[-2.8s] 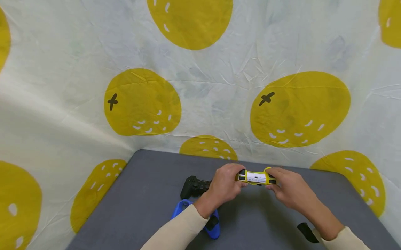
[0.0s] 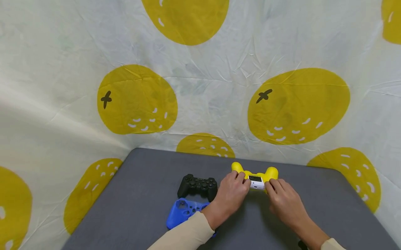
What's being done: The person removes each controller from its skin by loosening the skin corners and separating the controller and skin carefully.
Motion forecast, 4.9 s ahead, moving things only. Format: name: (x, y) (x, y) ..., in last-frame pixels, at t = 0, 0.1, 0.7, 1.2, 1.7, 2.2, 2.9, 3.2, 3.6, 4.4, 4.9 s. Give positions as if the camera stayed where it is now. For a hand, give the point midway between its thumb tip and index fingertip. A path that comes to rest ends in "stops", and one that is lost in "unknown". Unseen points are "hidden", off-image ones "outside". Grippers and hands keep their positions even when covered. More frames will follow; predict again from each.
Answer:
white game controller in yellow silicone skin: (256, 179) (256, 180) (255, 183) (255, 186) (253, 190) (252, 191) (252, 192) (253, 192) (252, 192) (254, 193) (255, 194)
left hand: (250, 186) (250, 186) (250, 188) (249, 191) (248, 194) (247, 195) (248, 198) stops
right hand: (275, 188) (275, 189) (274, 194) (274, 198) (273, 201) (271, 203) (269, 204) (264, 202) (265, 202) (269, 199) (275, 202)

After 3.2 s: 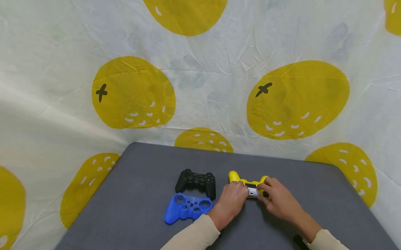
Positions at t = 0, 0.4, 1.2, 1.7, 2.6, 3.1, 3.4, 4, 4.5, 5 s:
right hand: (262, 197) (264, 197) (268, 194) (273, 197) (267, 198) (269, 193) (274, 195) (276, 199) (267, 196) (268, 197)

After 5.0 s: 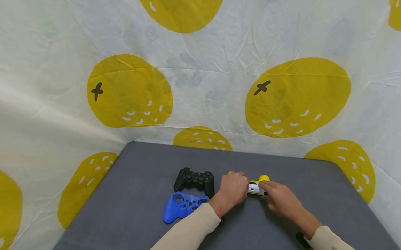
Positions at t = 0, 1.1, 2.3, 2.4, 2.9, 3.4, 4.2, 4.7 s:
white game controller in yellow silicone skin: (252, 186) (252, 186) (251, 186) (251, 185) (250, 184) (252, 185) (252, 185) (253, 178)
left hand: (250, 189) (250, 187) (248, 190) (247, 190) (235, 187) (234, 186) (247, 188) (248, 175)
right hand: (266, 195) (266, 195) (265, 194) (266, 193) (266, 191) (267, 191) (265, 188) (269, 180)

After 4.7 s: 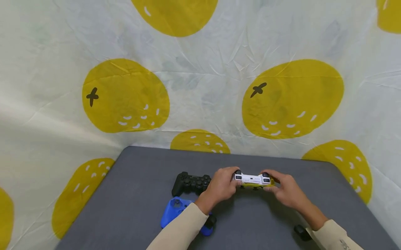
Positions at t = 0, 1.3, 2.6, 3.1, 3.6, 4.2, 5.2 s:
white game controller in yellow silicone skin: (252, 181) (252, 173) (252, 173) (255, 167) (257, 165) (257, 165) (255, 170)
left hand: (246, 178) (245, 163) (242, 160) (244, 163) (245, 160) (246, 160) (244, 166)
right hand: (267, 182) (271, 169) (272, 172) (277, 169) (278, 164) (278, 164) (274, 170)

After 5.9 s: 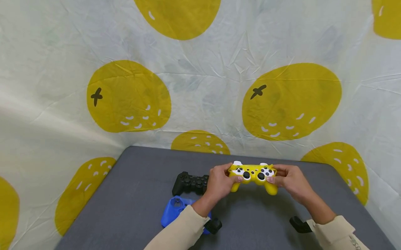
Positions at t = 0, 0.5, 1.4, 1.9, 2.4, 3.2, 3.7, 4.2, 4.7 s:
white game controller in yellow silicone skin: (253, 174) (251, 176) (251, 179) (250, 181) (250, 182) (249, 186) stops
left hand: (242, 170) (241, 172) (240, 175) (241, 177) (240, 180) (239, 183) (239, 185) stops
right hand: (272, 174) (270, 176) (269, 179) (269, 180) (267, 181) (267, 185) (267, 186) stops

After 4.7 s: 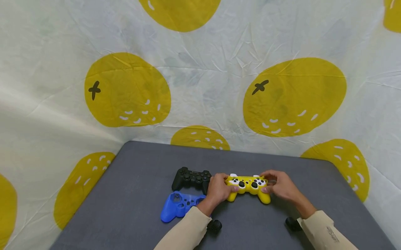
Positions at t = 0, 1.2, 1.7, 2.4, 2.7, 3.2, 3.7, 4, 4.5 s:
right hand: (265, 185) (265, 189) (259, 185) (260, 185) (260, 190) (259, 185) (246, 182) (246, 189) (249, 184)

